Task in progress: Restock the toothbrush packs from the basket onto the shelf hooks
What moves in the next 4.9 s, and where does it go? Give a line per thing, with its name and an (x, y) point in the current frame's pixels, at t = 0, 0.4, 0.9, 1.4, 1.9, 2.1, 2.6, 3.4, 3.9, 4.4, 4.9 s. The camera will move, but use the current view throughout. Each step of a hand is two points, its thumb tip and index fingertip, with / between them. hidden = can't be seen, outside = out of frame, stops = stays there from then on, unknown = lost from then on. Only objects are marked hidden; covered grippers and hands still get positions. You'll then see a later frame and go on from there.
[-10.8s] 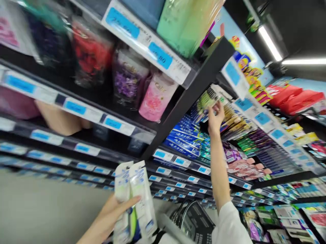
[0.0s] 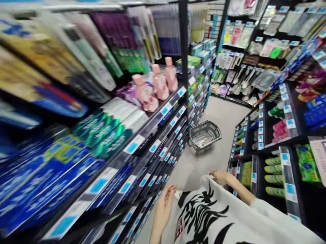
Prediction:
lime and blue toothbrush pack: hidden hidden hidden hidden hidden hidden hidden (218, 121) (217, 112) (211, 126) (214, 144)
white and blue toothbrush pack with green head: hidden hidden hidden hidden hidden hidden hidden (216, 121) (216, 114) (210, 131) (212, 158)
pink and green Darlie toothbrush pack: hidden hidden hidden hidden (206, 142) (206, 142) (206, 143) (215, 121) (216, 115) (208, 133) (209, 163)
left hand: (173, 190)/(174, 185) (229, 163)/(227, 160) (219, 141)/(217, 140) (216, 133)/(214, 133) (208, 140)/(206, 138) (209, 141)/(207, 139) (209, 143)/(209, 142) (214, 117)/(213, 118) (217, 111)/(215, 112) (208, 126)/(205, 125) (210, 155)/(207, 152)
right hand: (213, 178)/(208, 174) (231, 159)/(226, 156) (232, 142)/(229, 141) (236, 129)/(235, 131) (224, 137)/(224, 140) (223, 136)/(222, 138) (223, 136)/(223, 137) (221, 120)/(219, 122) (221, 114)/(220, 115) (220, 125)/(216, 123) (212, 134)/(206, 129)

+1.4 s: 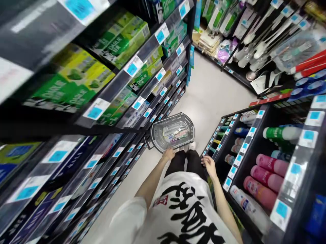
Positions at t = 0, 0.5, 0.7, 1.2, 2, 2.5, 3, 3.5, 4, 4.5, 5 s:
lime and blue toothbrush pack: hidden hidden hidden hidden (183, 135) (170, 140) (124, 202) outside outside outside outside
white and blue toothbrush pack with green head: hidden hidden hidden hidden (180, 136) (164, 147) (122, 211) outside outside outside outside
pink and green Darlie toothbrush pack: hidden (181, 133) (181, 133) (180, 136) (177, 137) (162, 151) (117, 214) outside outside outside outside
left hand: (178, 151)/(176, 148) (178, 138)/(177, 134) (183, 135)/(182, 130) (183, 137)/(183, 134) (177, 129)/(178, 126) (165, 144)/(166, 138) (112, 211)/(119, 191) outside outside outside outside
right hand: (204, 158)/(203, 157) (195, 145)/(195, 147) (194, 143)/(193, 145) (195, 143)/(194, 144) (187, 136)/(185, 136) (174, 150)/(174, 145) (143, 207)/(140, 193) outside outside outside outside

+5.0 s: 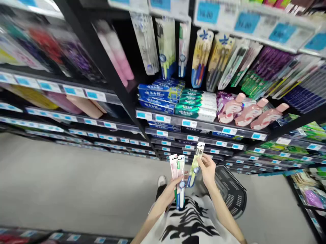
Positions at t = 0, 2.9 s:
lime and blue toothbrush pack: (196, 165) (150, 41)
white and blue toothbrush pack with green head: (181, 182) (131, 148)
pink and green Darlie toothbrush pack: (174, 176) (123, 147)
left hand: (184, 176)/(187, 174) (129, 142)/(138, 142)
right hand: (198, 159)/(199, 155) (154, 55)/(158, 43)

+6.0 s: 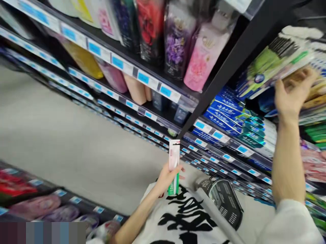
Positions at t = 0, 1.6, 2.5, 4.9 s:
white and blue toothbrush pack with green head: (285, 71) outside hidden hidden
pink and green Darlie toothbrush pack: (174, 167) (283, 187) outside hidden
left hand: (183, 164)/(181, 158) (269, 203)/(252, 190) outside/(313, 214) unknown
right hand: (280, 80)/(299, 63) (312, 187)/(300, 175) outside (276, 229)/(270, 231)

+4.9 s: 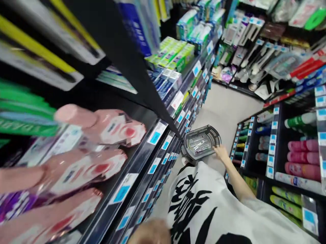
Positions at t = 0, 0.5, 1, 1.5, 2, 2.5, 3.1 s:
pale green and blue toothbrush pack: hidden hidden hidden (199, 144) (195, 144) (200, 141) (225, 145)
bunch of purple and green toothbrush packs: hidden hidden (203, 146) (203, 146) (204, 145) (209, 133) (234, 139)
right hand: (208, 148)/(209, 153) (214, 159)/(213, 157) (220, 143)/(217, 143) (203, 148)/(201, 148) (205, 146)/(204, 146) (209, 139)/(210, 139) (230, 149)/(227, 143)

